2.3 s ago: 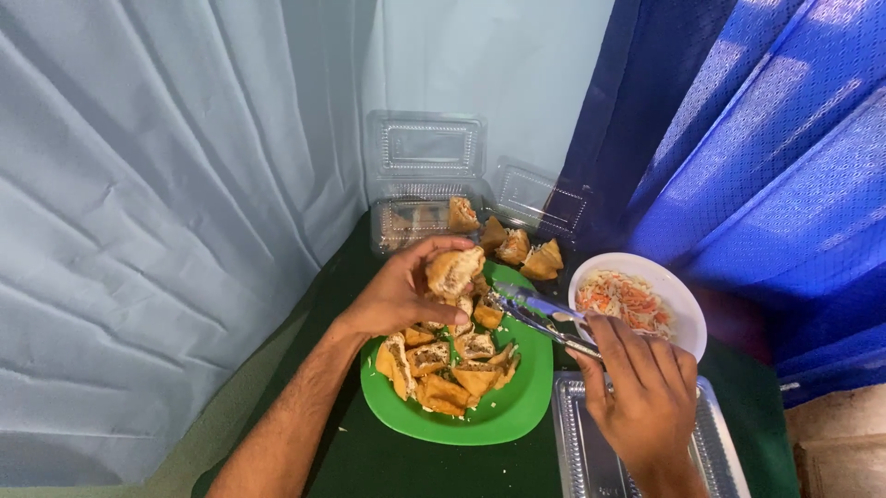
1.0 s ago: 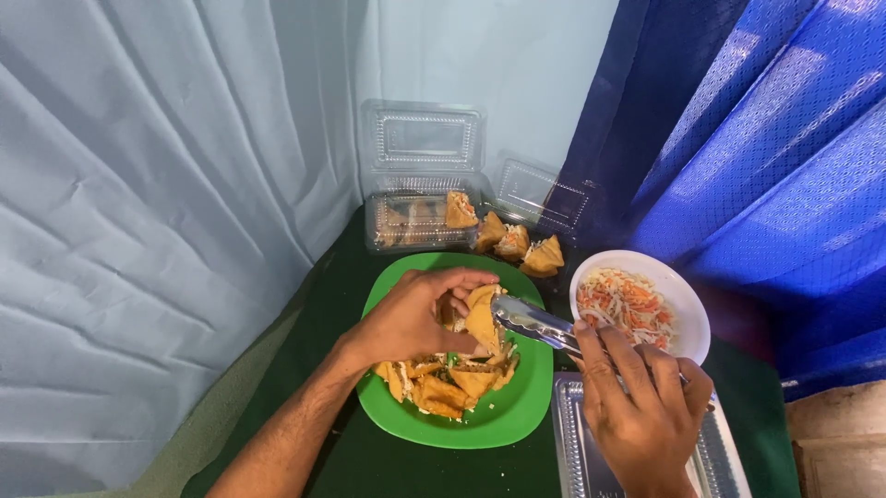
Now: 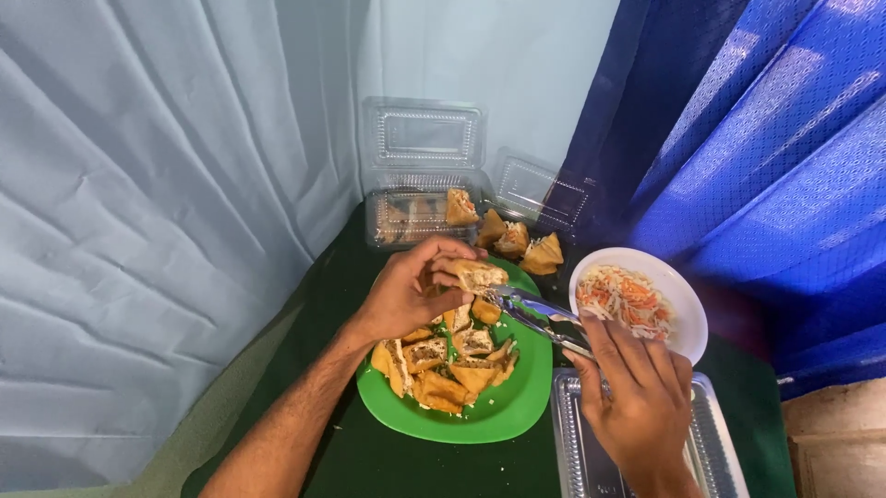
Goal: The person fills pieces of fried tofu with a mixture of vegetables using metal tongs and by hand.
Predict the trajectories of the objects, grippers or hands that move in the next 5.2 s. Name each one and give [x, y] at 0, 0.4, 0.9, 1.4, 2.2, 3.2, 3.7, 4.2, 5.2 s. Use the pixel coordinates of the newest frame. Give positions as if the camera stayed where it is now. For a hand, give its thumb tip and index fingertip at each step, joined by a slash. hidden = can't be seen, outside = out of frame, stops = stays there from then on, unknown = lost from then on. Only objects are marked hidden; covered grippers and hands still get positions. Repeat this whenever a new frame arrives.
metal tongs: [559, 325] [560, 323] [552, 331] [654, 304] [681, 320] [669, 333] [678, 353] [675, 318] [691, 324]
slit fried tofu piece: [473, 277] [487, 293] [484, 296] [461, 266] [466, 258] [470, 262] [472, 259] [477, 271] [473, 267]
left hand: [472, 299]/[473, 258] [478, 308]/[493, 260] [483, 322]/[497, 269] [473, 295]/[466, 247] [465, 285]/[465, 239] [466, 285]/[467, 236] [462, 286]/[454, 240] stops
right hand: [579, 349]/[587, 319] [571, 349]/[586, 318] [560, 356]/[572, 325] [668, 341]/[694, 302] [694, 353]/[703, 319] [687, 369]/[686, 338] [684, 376]/[699, 349] [680, 356]/[706, 317] [708, 356]/[724, 324]

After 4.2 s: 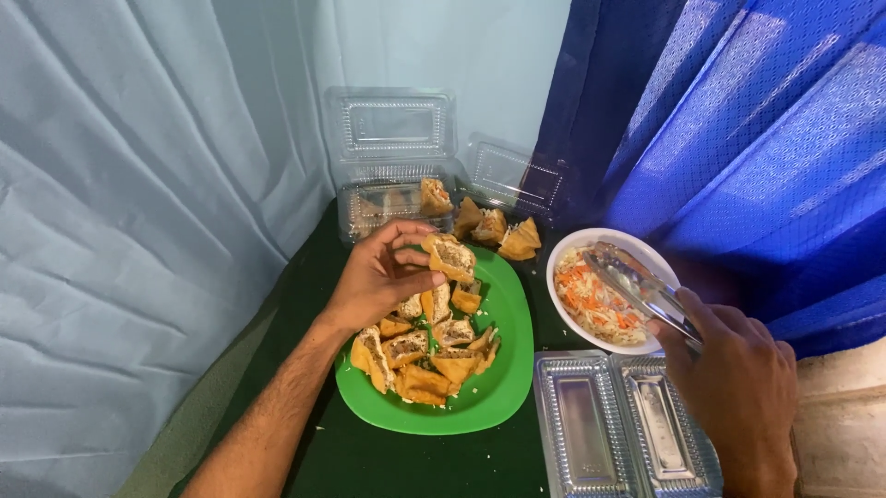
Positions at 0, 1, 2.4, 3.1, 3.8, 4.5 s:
metal tongs: [651, 293] [667, 298] [556, 313] [658, 295] [653, 296] [647, 289]
slit fried tofu piece: [450, 259] [446, 255] [465, 286] [435, 250] [446, 259] [450, 264]
left hand: [441, 282]/[431, 238] [435, 280]/[427, 234] [457, 310]/[449, 266] [423, 275]/[413, 228] [431, 283]/[422, 239] [437, 288]/[432, 244]
right hand: [657, 330]/[681, 290] [683, 329]/[698, 296] [577, 342]/[586, 307] [671, 325]/[679, 288] [665, 325]/[670, 294] [665, 319]/[674, 291]

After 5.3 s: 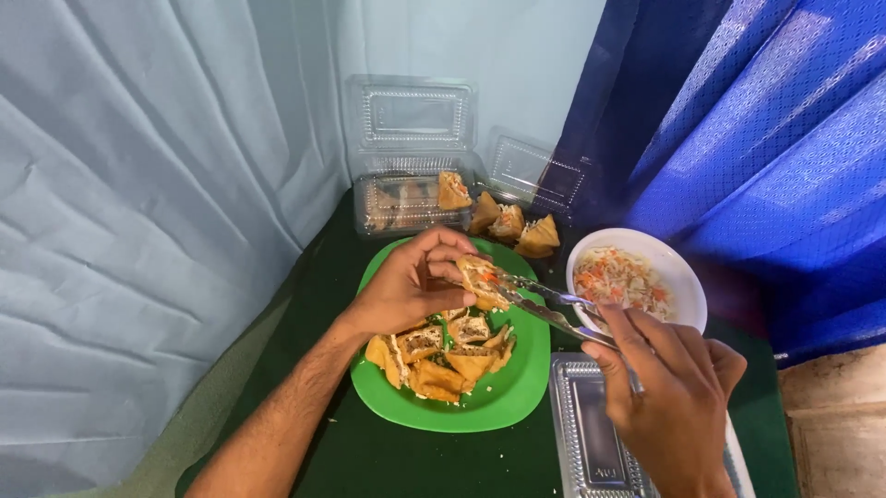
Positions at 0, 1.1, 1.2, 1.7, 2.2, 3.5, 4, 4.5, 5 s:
metal tongs: [568, 313] [561, 317] [562, 316] [661, 286] [674, 315] [675, 297] [684, 296] [664, 312] [675, 325]
slit fried tofu piece: [483, 282] [483, 285] [484, 285] [456, 246] [419, 192] [395, 217] stops
left hand: [473, 301]/[473, 258] [474, 309]/[474, 262] [473, 310]/[473, 262] [439, 259]/[447, 228] [398, 188]/[413, 172] [374, 218]/[387, 196] stops
right hand: [596, 342]/[603, 312] [596, 339]/[602, 319] [605, 339]/[606, 319] [682, 322]/[691, 284] [693, 343]/[701, 313] [699, 329]/[697, 301] [707, 327]/[711, 295] [675, 341]/[681, 314] [696, 359]/[698, 313]

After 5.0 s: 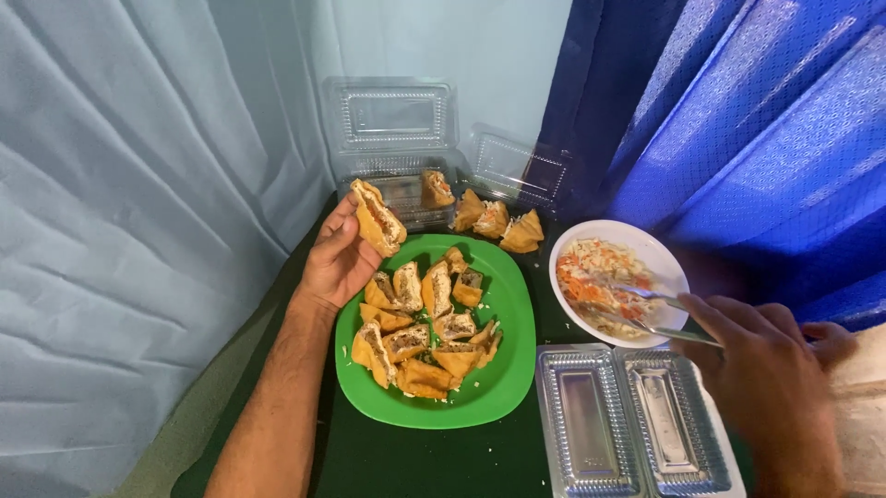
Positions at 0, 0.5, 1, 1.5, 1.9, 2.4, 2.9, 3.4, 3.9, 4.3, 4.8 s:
metal tongs: [658, 314] [675, 274] [658, 292] [662, 285] [659, 292] [658, 287] [560, 304] [533, 303] [538, 303] [536, 305] [542, 302]
slit fried tofu piece: [377, 219] [375, 218] [407, 223] [408, 224] [415, 227] [420, 231] [451, 263] [457, 277] stops
left hand: [355, 223]/[369, 196] [353, 222]/[369, 196] [391, 238]/[384, 201] [396, 246]/[392, 202] [400, 247]/[397, 209] [404, 251]/[402, 214] [430, 280]/[437, 239] [442, 301]/[458, 250] [441, 289]/[452, 246] stops
right hand: [678, 347]/[680, 301] [691, 306]/[713, 265] [671, 325]/[688, 291] [675, 318]/[691, 282] [674, 327]/[688, 287] [672, 314]/[684, 285] [589, 337]/[591, 301] [556, 333]/[553, 299] [562, 331]/[568, 298] [567, 329]/[558, 302] [563, 328]/[570, 300]

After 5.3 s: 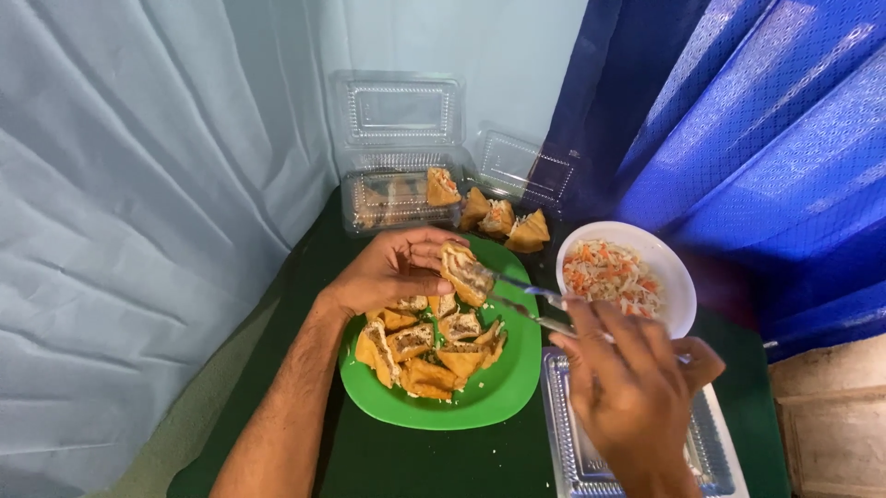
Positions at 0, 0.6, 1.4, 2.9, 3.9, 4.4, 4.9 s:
metal tongs: [556, 310] [652, 300] [661, 293] [549, 304] [548, 307] [552, 307] [542, 305]
slit fried tofu piece: [465, 274] [437, 241] [438, 242] [466, 273] stops
left hand: [451, 293]/[467, 249] [422, 261]/[426, 219] [421, 262]/[425, 220] [450, 298]/[463, 240] stops
right hand: [583, 347]/[570, 305] [674, 329]/[680, 294] [679, 320]/[682, 298] [576, 332]/[577, 298] [567, 327]/[571, 304] [565, 328]/[576, 305] [575, 336]/[565, 306]

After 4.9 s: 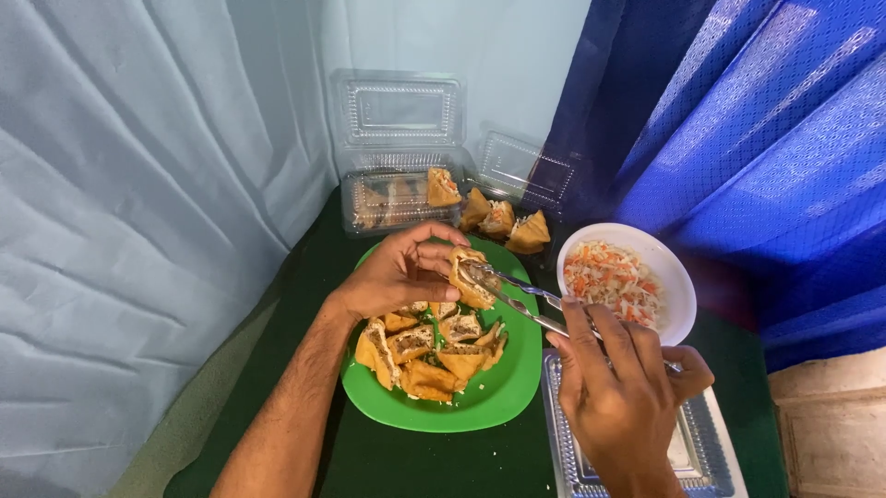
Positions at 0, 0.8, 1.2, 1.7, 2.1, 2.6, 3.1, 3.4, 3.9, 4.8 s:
metal tongs: [544, 307] [557, 306] [551, 306] [550, 308] [546, 307] [551, 308] [625, 266] [658, 271] [652, 294] [665, 290]
slit fried tofu piece: [472, 278] [469, 273] [469, 276] [468, 274] [471, 277] [467, 274] [444, 232] [425, 216] [416, 215] [425, 224]
left hand: [455, 299]/[465, 249] [453, 293]/[460, 244] [453, 293]/[461, 245] [454, 293]/[461, 243] [455, 299]/[466, 249] [453, 291]/[459, 242] [433, 254]/[431, 212] [411, 238]/[410, 191] [403, 238]/[389, 200] [410, 244]/[401, 204]
right hand: [578, 339]/[567, 309] [575, 327]/[585, 308] [562, 328]/[576, 305] [560, 327]/[576, 306] [575, 334]/[571, 307] [566, 326]/[574, 304] [642, 311]/[665, 264] [682, 310]/[695, 274] [667, 328]/[676, 292] [691, 323]/[689, 295]

